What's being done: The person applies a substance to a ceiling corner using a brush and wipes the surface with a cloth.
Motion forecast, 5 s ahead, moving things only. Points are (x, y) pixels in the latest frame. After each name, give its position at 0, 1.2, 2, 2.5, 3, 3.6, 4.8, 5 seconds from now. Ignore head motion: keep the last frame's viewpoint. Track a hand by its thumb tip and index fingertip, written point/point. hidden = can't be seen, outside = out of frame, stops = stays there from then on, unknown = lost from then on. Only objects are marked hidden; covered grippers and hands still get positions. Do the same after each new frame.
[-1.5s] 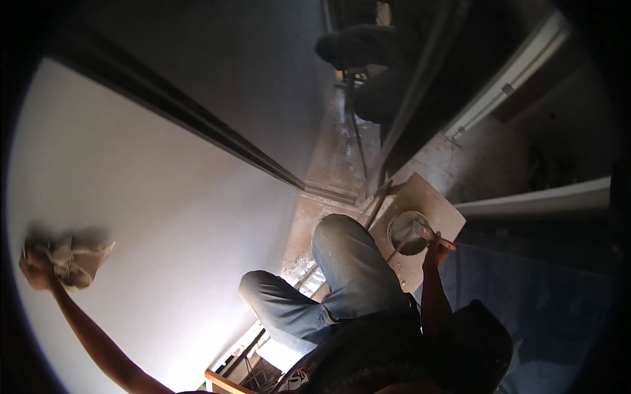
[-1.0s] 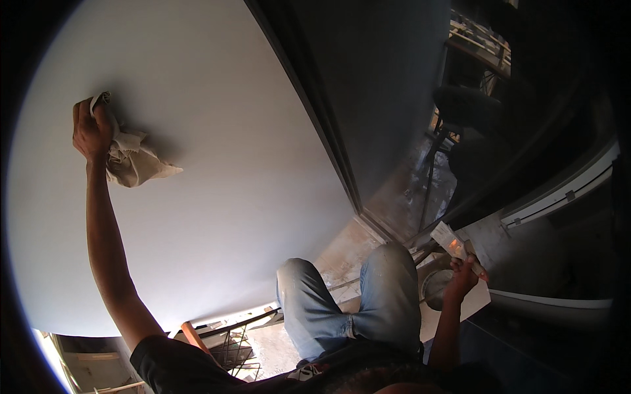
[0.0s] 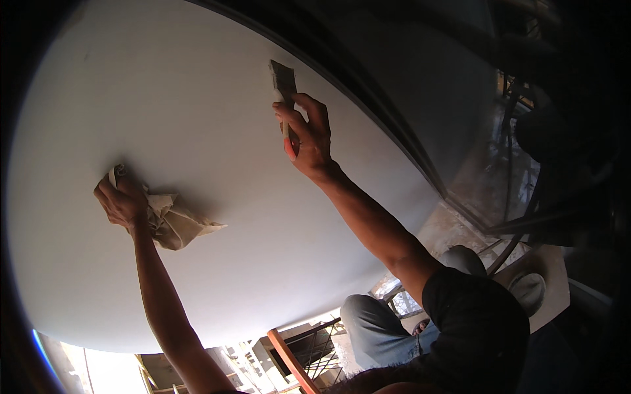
paintbrush with red-tipped handle: (286, 102) hidden (277, 84) (277, 84) (280, 84) (285, 86) (293, 90) (293, 91)

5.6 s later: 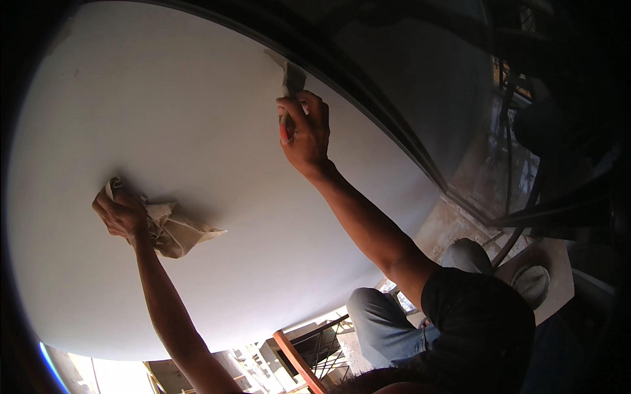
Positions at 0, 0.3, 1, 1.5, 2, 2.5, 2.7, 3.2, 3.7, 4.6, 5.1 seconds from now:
paintbrush with red-tipped handle: (290, 98) (292, 99) (298, 101) (303, 103) (307, 105) (312, 108) (314, 110) (324, 117) (254, 89) (220, 69) (222, 68)
right hand: (285, 118)/(281, 103) (288, 119)/(283, 105) (291, 126)/(291, 108) (295, 128)/(296, 110) (300, 129)/(300, 113) (308, 130)/(304, 116) (308, 130)/(307, 116) (318, 139)/(317, 122) (253, 124)/(245, 95) (220, 100)/(209, 76) (221, 99)/(213, 75)

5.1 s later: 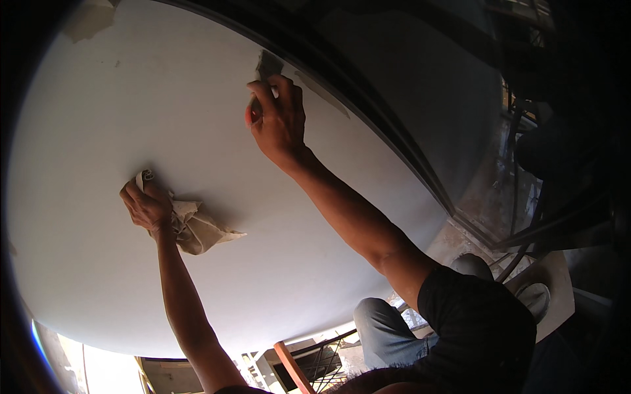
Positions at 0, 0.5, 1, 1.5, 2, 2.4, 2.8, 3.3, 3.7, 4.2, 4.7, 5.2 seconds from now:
paintbrush with red-tipped handle: (261, 82) (264, 81) (267, 81) (269, 82) (273, 85) (276, 86) (279, 88) (283, 90) (287, 92) (290, 95) (293, 98) (300, 103)
right hand: (257, 110)/(253, 87) (259, 111)/(256, 88) (261, 108)/(258, 88) (264, 109)/(260, 89) (267, 111)/(263, 91) (269, 113)/(266, 93) (272, 116)/(269, 95) (273, 121)/(274, 97) (280, 118)/(276, 98) (280, 124)/(282, 103) (286, 123)/(284, 104) (294, 128)/(292, 108)

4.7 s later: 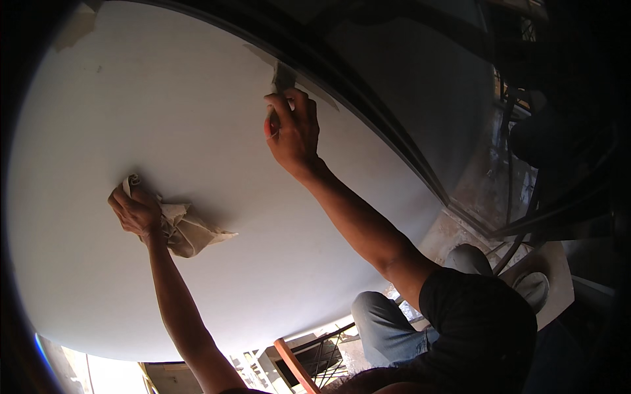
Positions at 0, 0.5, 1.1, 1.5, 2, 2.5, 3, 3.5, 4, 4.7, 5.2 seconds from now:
paintbrush with red-tipped handle: (278, 93) (286, 97) (314, 120) (338, 138) (339, 132) (337, 129) (336, 127) (336, 127) (337, 127) (341, 129) (342, 132)
right hand: (273, 118)/(269, 99) (281, 123)/(278, 103) (309, 144)/(308, 124) (335, 153)/(333, 140) (335, 155)/(334, 136) (331, 152)/(332, 134) (334, 144)/(331, 130) (328, 149)/(330, 131) (330, 148)/(331, 132) (331, 149)/(335, 133) (336, 148)/(338, 135)

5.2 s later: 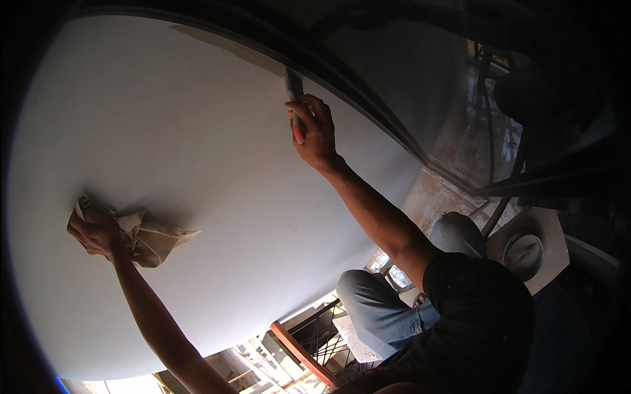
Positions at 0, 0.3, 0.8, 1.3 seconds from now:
right hand: (292, 120)/(290, 106) (290, 125)/(293, 107) (301, 120)/(298, 108) (303, 127)/(302, 110)

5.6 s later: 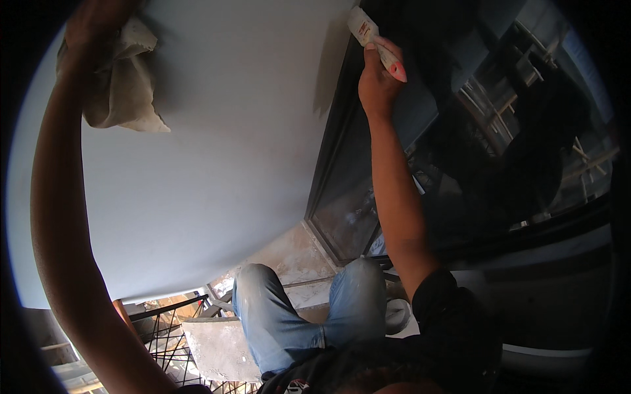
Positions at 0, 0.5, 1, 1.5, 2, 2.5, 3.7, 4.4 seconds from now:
paintbrush with red-tipped handle: (375, 41) (365, 72) (358, 110) (346, 219) (369, 232) stops
beige cloth rag: hidden hidden (130, 82) (125, 69) (315, 104) (324, 96) (339, 75) (332, 84)
right hand: (370, 53)/(373, 47) (365, 74)/(366, 69) (359, 116)/(358, 113) (349, 217)/(349, 215) (373, 232)/(373, 230) stops

